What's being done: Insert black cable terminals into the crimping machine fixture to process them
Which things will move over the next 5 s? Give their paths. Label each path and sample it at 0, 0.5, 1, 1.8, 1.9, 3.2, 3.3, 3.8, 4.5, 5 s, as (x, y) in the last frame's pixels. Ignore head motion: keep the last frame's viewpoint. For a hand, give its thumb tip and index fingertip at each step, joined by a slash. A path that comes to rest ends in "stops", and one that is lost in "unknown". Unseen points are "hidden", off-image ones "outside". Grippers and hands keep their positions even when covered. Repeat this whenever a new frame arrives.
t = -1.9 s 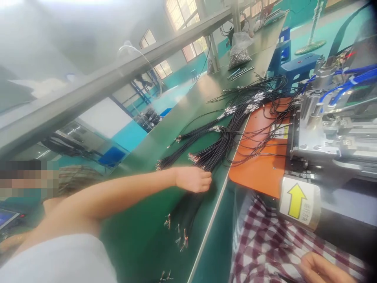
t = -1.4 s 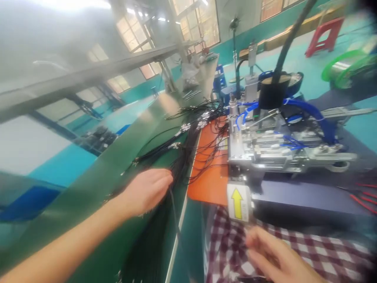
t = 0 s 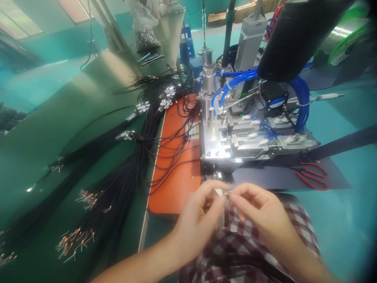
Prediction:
black cable with stripped wire ends: (225, 195) (225, 192) (224, 192) (225, 197) (225, 194) (232, 194) (233, 194) (231, 193) (224, 187) (225, 186)
left hand: (225, 198)/(229, 193) (223, 192)/(228, 188) (223, 194)/(224, 190) (221, 199)/(221, 196) (223, 197)/(223, 193) (234, 194)/(230, 200) (234, 194)/(230, 201) (232, 192)/(229, 197) (223, 185)/(221, 190) (221, 182)/(220, 191)
right hand: (229, 194)/(232, 203) (234, 196)/(230, 190) (231, 195)/(229, 195) (224, 195)/(229, 209) (224, 194)/(228, 208) (232, 186)/(232, 201) (232, 187)/(233, 202) (234, 183)/(236, 196) (225, 187)/(230, 196) (225, 188)/(229, 199)

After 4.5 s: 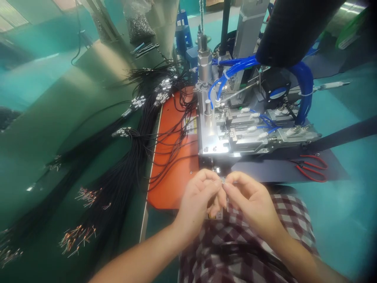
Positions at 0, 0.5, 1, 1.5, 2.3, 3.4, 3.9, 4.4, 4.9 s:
black cable with stripped wire ends: (222, 182) (222, 182) (223, 182) (226, 185) (228, 186) (218, 175) (215, 171) (218, 176) (227, 182)
left hand: (221, 181)/(219, 186) (219, 178)/(218, 187) (222, 178)/(221, 187) (227, 184)/(224, 192) (230, 185)/(228, 188) (213, 176)/(218, 179) (209, 173)/(216, 174) (212, 181)/(217, 179) (227, 184)/(228, 183)
right hand: (222, 183)/(228, 191) (223, 183)/(227, 195) (224, 183)/(228, 192) (228, 187)/(231, 195) (228, 185)/(233, 195) (226, 168)/(232, 179) (224, 166)/(223, 175) (223, 174)/(224, 179) (227, 184)/(229, 189)

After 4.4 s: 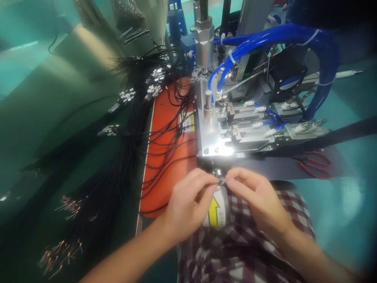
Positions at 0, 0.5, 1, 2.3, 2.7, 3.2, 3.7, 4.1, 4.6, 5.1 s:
black cable with stripped wire ends: (221, 182) (231, 189) (232, 199) (235, 201) (233, 201) (236, 202) (237, 203) (243, 215) (232, 197) (226, 193)
left hand: (213, 188)/(220, 186) (232, 193)/(233, 191) (231, 193)/(228, 201) (236, 201)/(231, 206) (232, 197)/(229, 204) (237, 201)/(231, 207) (238, 202)/(231, 208) (246, 214)/(238, 216) (237, 203)/(230, 208) (228, 193)/(221, 199)
right hand: (226, 180)/(227, 184) (232, 192)/(234, 197) (235, 199)/(240, 209) (242, 198)/(242, 205) (237, 206)/(238, 218) (239, 199)/(240, 205) (240, 203)/(241, 209) (241, 204)/(248, 213) (235, 194)/(241, 205) (229, 194)/(230, 200)

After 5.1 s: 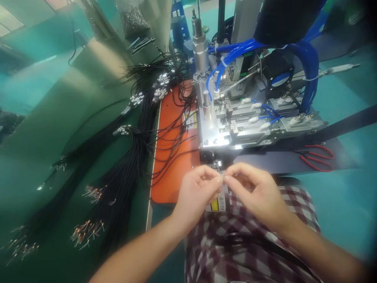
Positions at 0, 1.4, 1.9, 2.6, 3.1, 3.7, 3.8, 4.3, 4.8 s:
black cable with stripped wire ends: (223, 177) (220, 172) (221, 174) (222, 176) (221, 176) (219, 166) (219, 164) stops
left hand: (224, 176)/(218, 182) (220, 170)/(218, 176) (222, 173)/(218, 179) (222, 175)/(219, 181) (224, 176)/(220, 183) (214, 169)/(217, 169) (211, 167)/(218, 168) (208, 168)/(218, 164) (208, 168)/(218, 163)
right hand: (226, 178)/(227, 183) (220, 172)/(222, 177) (223, 173)/(224, 179) (228, 165)/(226, 176) (225, 173)/(229, 183) (227, 160)/(232, 171) (225, 160)/(230, 170) (223, 159)/(226, 167) (222, 159)/(225, 167)

